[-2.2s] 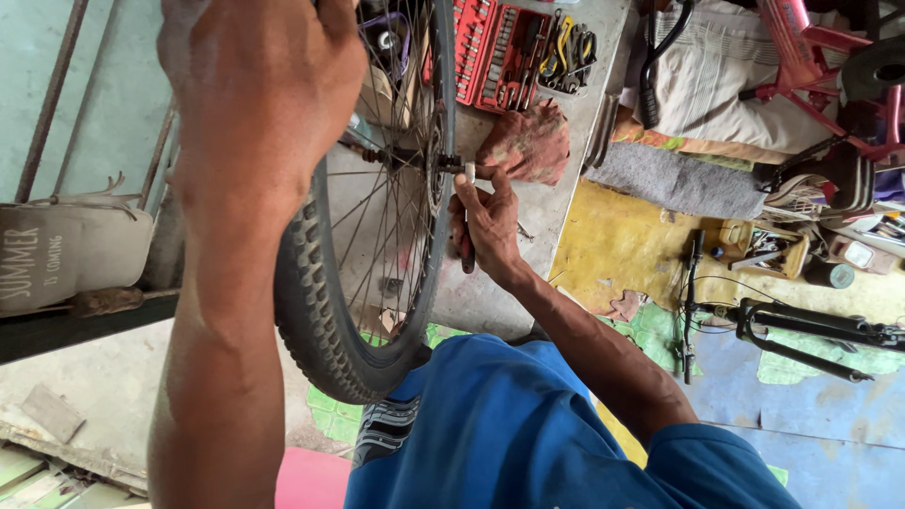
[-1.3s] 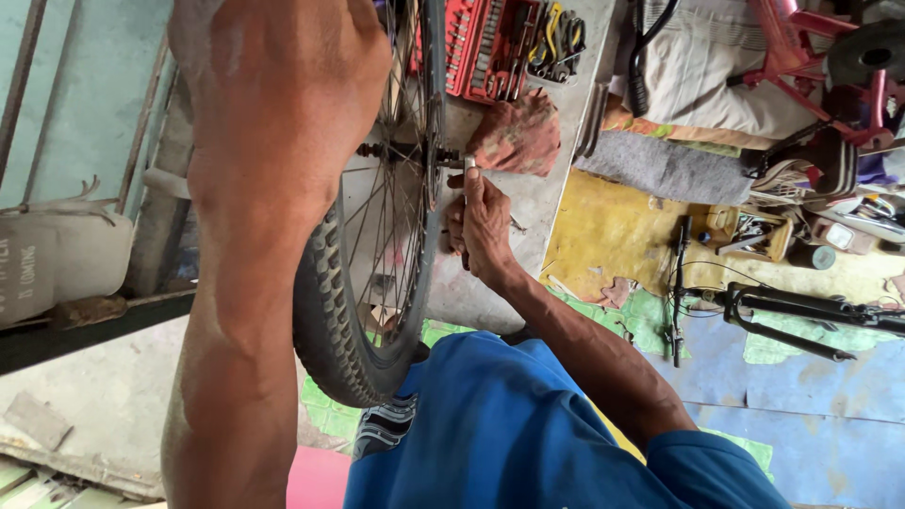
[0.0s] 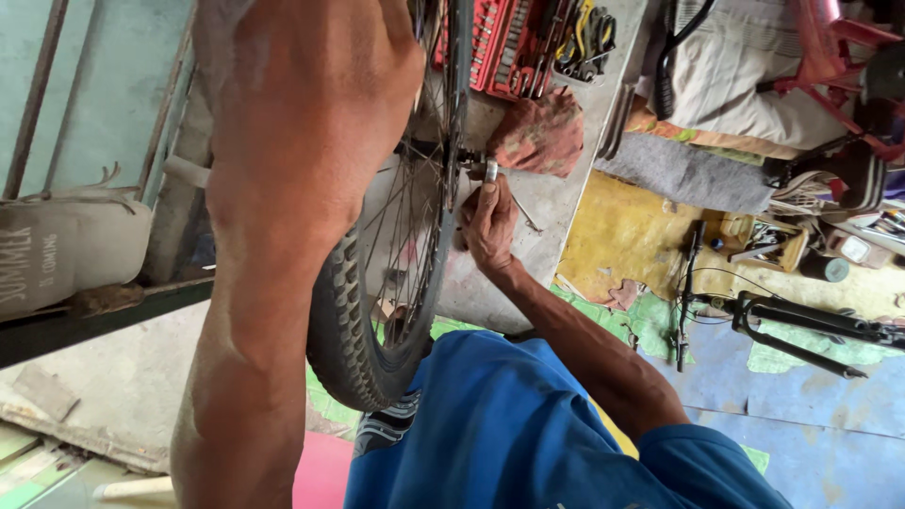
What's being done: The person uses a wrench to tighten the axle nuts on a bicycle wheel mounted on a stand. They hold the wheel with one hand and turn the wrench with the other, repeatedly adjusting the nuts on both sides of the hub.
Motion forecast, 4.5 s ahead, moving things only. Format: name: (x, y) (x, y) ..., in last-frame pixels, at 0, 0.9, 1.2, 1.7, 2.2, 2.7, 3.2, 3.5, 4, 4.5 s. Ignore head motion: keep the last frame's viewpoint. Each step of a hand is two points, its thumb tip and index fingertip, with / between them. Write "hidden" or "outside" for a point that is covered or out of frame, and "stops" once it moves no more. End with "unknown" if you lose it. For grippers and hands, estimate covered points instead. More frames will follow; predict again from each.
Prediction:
bicycle wheel with knobby black tire: (410, 163) (384, 199) (427, 184) (415, 146) (413, 159) (403, 167) (400, 141) (384, 125) (362, 89) (344, 85)
ratchet wrench with dark handle: (481, 205) (460, 259) (460, 250) (468, 216) (468, 214) (466, 224) (465, 227) (461, 228) (460, 236) (469, 214)
left hand: (346, 26)/(348, 2) (387, 72)/outside (404, 222)/(339, 56) (387, 213)/(268, 99) (396, 88)/outside (396, 103)/outside (389, 105)/outside (372, 104)/outside (355, 128)/(239, 25) (346, 120)/(227, 5)
right hand: (490, 183)/(473, 185) (463, 242)/(451, 227) (467, 229)/(454, 226) (472, 168)/(464, 184) (475, 161)/(461, 179) (479, 170)/(463, 186) (473, 165)/(462, 194) (470, 171)/(460, 193) (467, 184)/(458, 192) (469, 187)/(467, 190)

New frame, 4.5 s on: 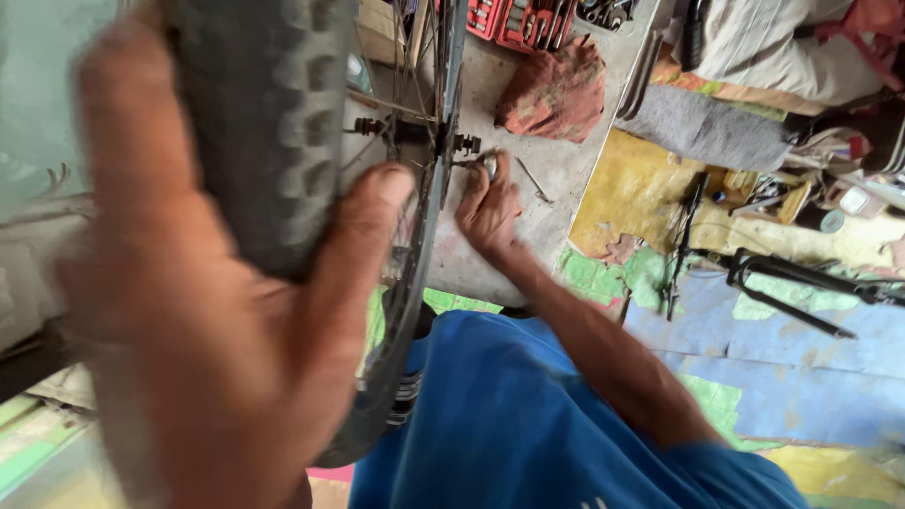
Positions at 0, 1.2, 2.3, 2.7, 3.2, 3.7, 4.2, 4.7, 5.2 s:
bicycle wheel with knobby black tire: (375, 141) (426, 198) (432, 218) (428, 214) (437, 218) (428, 216) (437, 232) (430, 227) (442, 234)
left hand: (375, 179)/(197, 44) (395, 115)/outside (425, 142)/outside (427, 135)/outside (435, 132)/outside (426, 131)/outside (441, 139)/outside (430, 141)/outside (438, 149)/outside
right hand: (481, 166)/(477, 166) (472, 161)/(480, 132) (477, 136)/(481, 153) (475, 132)/(471, 143) (476, 133)/(481, 153) (489, 126)/(495, 121) (503, 138)/(474, 155) (495, 134)/(477, 158) (489, 114)/(484, 149)

